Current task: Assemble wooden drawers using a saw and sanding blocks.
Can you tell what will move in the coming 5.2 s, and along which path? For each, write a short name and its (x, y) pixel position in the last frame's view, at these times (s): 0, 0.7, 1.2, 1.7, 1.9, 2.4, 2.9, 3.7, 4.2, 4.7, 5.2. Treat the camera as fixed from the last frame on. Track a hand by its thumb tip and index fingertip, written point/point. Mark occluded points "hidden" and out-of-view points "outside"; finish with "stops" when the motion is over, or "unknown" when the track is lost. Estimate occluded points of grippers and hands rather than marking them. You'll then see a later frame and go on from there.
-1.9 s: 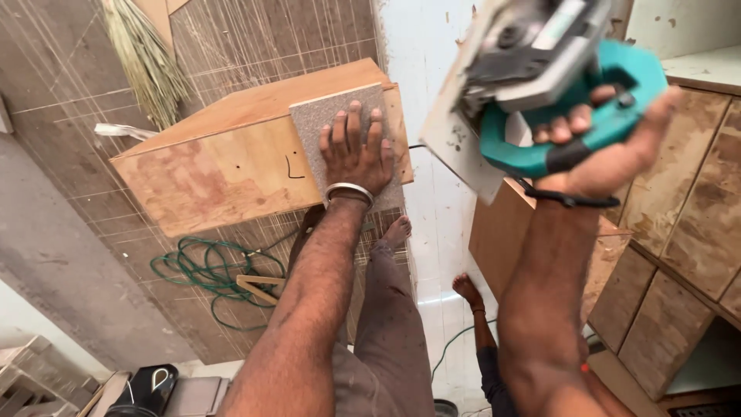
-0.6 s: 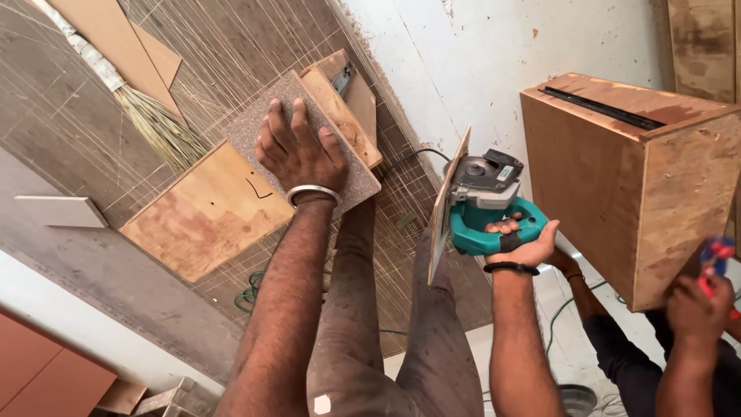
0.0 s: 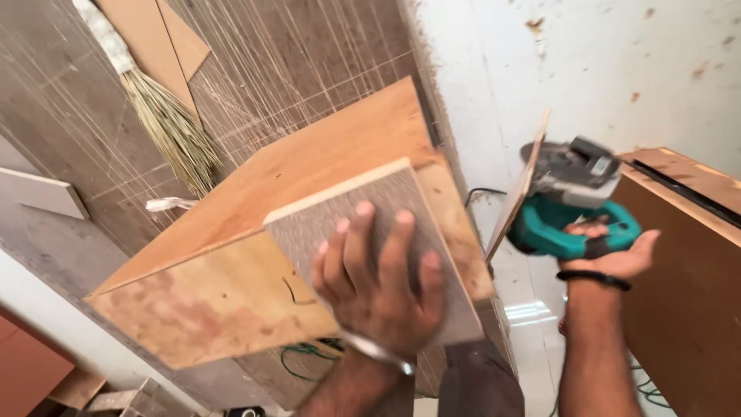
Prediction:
teal circular saw with white base plate: (564, 197) (519, 87) (516, 106) (543, 128) (543, 137) (534, 150) stops
grey speckled particle board piece: (376, 257) (375, 237) (376, 237) (402, 236) (404, 241) (379, 232) (378, 244) (383, 240) (382, 235) (383, 232) (373, 225)
left hand: (426, 252)/(398, 215) (438, 252)/(413, 225) (436, 252)/(406, 230) (444, 262)/(415, 233) (462, 274)/(461, 244) (427, 234)/(396, 199) (417, 236)/(401, 209) (395, 243)/(366, 200) (406, 245)/(376, 172) (403, 247)/(376, 167) (392, 229)/(392, 181)
right hand: (661, 234)/(612, 218) (608, 128)/(571, 118) (587, 122)/(570, 129) (585, 147)/(573, 140) (583, 154)/(568, 146) (580, 196)/(570, 192) (485, 325)/(500, 286) (471, 315)/(485, 283) (471, 312)/(488, 283) (468, 310)/(483, 282) (462, 307)/(476, 279)

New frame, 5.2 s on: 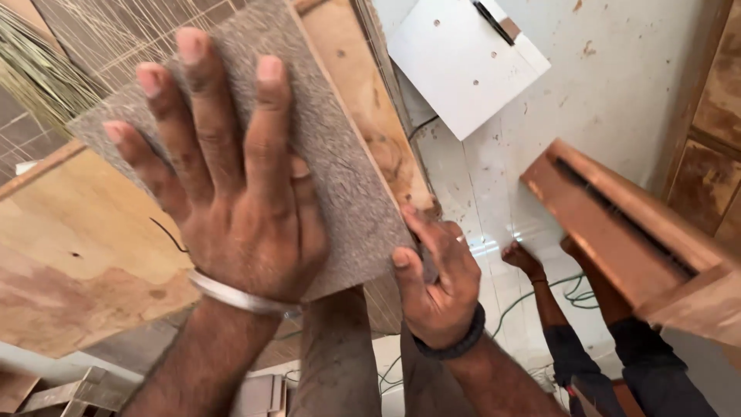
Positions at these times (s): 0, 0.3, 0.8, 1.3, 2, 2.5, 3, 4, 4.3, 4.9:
grey speckled particle board piece: (249, 151) (261, 165) (294, 169) (305, 156) (320, 138) (232, 123) (238, 96) (250, 101) (236, 101) (226, 91)
small green sanding block: hidden hidden (409, 224) (426, 215) (449, 202) (454, 225) (436, 209) (419, 153) (372, 54) outside
left hand: (281, 155)/(265, 75) (331, 164)/(255, 73) (353, 164)/(273, 81) (363, 129)/(343, 129) (381, 156)/(327, 79) (323, 140)/(298, 72) (335, 132)/(309, 72) (341, 134)/(314, 75) (334, 126)/(316, 71) (329, 117)/(314, 57)
right hand: (398, 254)/(413, 215) (429, 266)/(438, 221) (448, 234)/(449, 225) (401, 262)/(387, 247) (447, 215)/(452, 209) (476, 240)/(481, 196) (436, 230)/(452, 189) (420, 182)/(440, 127) (377, 93)/(397, 22) (341, 16)/outside

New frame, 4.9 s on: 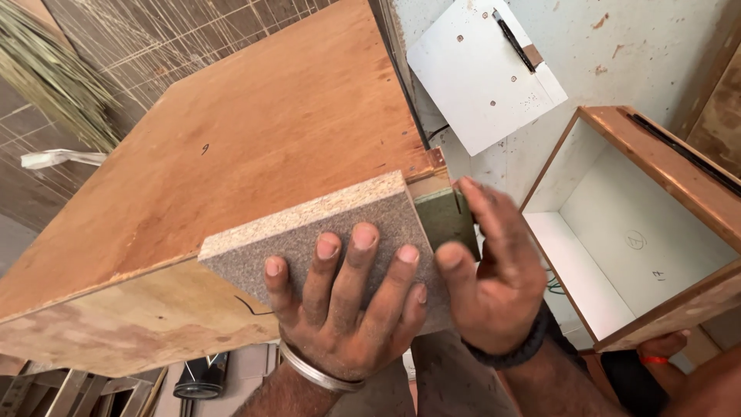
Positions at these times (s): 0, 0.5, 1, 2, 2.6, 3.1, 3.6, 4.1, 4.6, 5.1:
teal circular saw with white base plate: (486, 76) (486, 76) (486, 76) (486, 76) (486, 76) (486, 76) (486, 76) (508, 57) (642, 309) (552, 331)
grey speckled particle board piece: (330, 264) (324, 256) (315, 265) (320, 269) (332, 248) (398, 258) (387, 261) (380, 263) (374, 265) (360, 246)
small green sanding block: (446, 222) (435, 209) (426, 210) (425, 199) (437, 190) (446, 210) (419, 203) stops
left hand: (413, 289)/(407, 248) (405, 286)/(403, 246) (403, 267)/(397, 254) (404, 274)/(399, 255) (435, 288)/(416, 239) (442, 283)/(419, 226) unknown
right hand: (444, 251)/(467, 188) (438, 225)/(459, 176) (442, 227)/(458, 195) (444, 225)/(460, 187) (444, 206)/(458, 168) (460, 211)/(459, 204) (500, 134)/(473, 132) (547, 71)/(540, 65) (655, 347)/(641, 307) outside/(556, 353)

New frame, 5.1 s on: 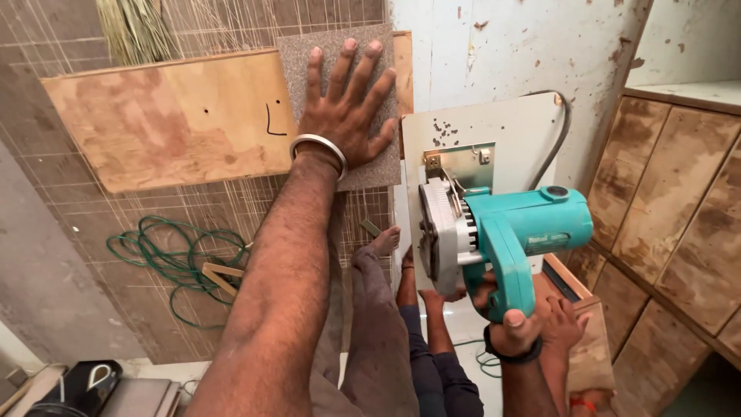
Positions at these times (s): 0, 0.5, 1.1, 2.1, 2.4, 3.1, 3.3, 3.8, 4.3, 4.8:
teal circular saw with white base plate: (492, 208) (547, 216) (542, 205) (479, 189) (477, 184) (472, 166) (469, 159) (453, 146) (426, 131) (413, 128)
left hand: (390, 123)/(388, 70) (385, 123)/(383, 74) (385, 119)/(382, 73) (390, 121)/(379, 69) (392, 123)/(381, 71) (389, 121)/(380, 69) (389, 121)/(378, 69) (385, 119)/(374, 69) (378, 119)/(362, 75) (376, 122)/(360, 77)
right hand: (520, 319)/(495, 276) (623, 293)/(585, 282) (584, 304)/(548, 272) (509, 295)/(482, 256) (505, 287)/(476, 259) (498, 265)/(473, 245) (498, 258)/(473, 239) (498, 236)/(469, 222) (500, 213)/(468, 203) (501, 201)/(464, 195)

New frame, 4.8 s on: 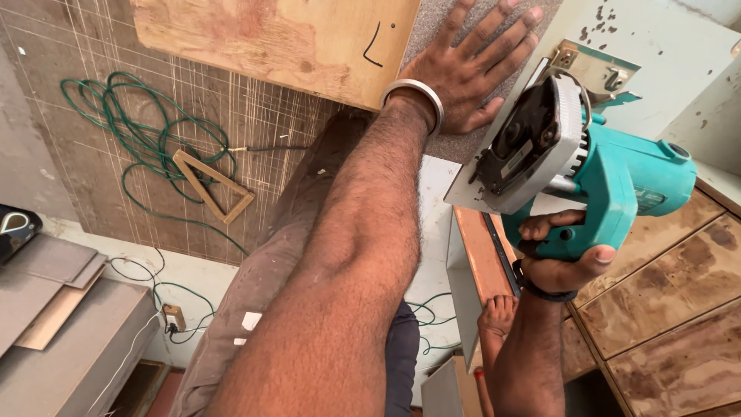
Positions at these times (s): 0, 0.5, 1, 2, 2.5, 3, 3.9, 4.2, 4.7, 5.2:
teal circular saw with white base plate: (585, 141) (587, 132) (594, 120) (595, 107) (597, 106) (601, 102) (645, 68) outside (597, 179) (543, 123)
grey speckled particle board piece: (475, 70) (475, 70) (476, 70) (473, 69) (470, 73) (469, 72) (469, 76) (467, 83) (521, 86) (556, 119)
left hand: (498, 93)/(526, 35) (496, 94)/(524, 37) (495, 94)/(523, 39) (489, 97)/(521, 43) (490, 102)/(518, 46) (490, 102)/(516, 49) (497, 108)/(525, 50) (490, 117)/(521, 58) (523, 107)/(557, 45) (552, 133)/(580, 76)
right hand: (612, 260)/(555, 225) (621, 250)/(560, 216) (637, 241)/(575, 206) (657, 228)/(585, 191) (656, 225)/(585, 191) (661, 219)/(589, 186) outside/(675, 113) outside (624, 241)/(616, 215) (540, 180)/(542, 164)

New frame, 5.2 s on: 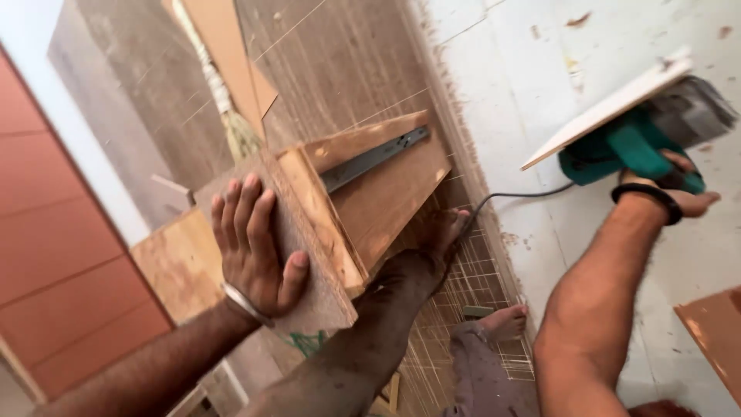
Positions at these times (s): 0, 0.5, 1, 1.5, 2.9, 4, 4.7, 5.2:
teal circular saw with white base plate: (631, 127) (630, 175) (606, 183) outside stops
grey speckled particle board piece: (276, 241) (285, 231) (283, 230) (274, 237) (272, 217) (260, 196) (247, 181) (248, 181)
left hand: (297, 251)/(261, 192) (299, 243)/(264, 185) (307, 239)/(274, 183) (319, 248)/(288, 187) (307, 219)/(265, 147) (300, 194)/(264, 116) (291, 174)/(252, 97) (294, 174)/(251, 95)
right hand: (723, 198)/(694, 175) (672, 240)/(663, 228) (631, 250)/(621, 238) (558, 268)/(555, 254) (425, 114)/(349, 117) outside outside outside

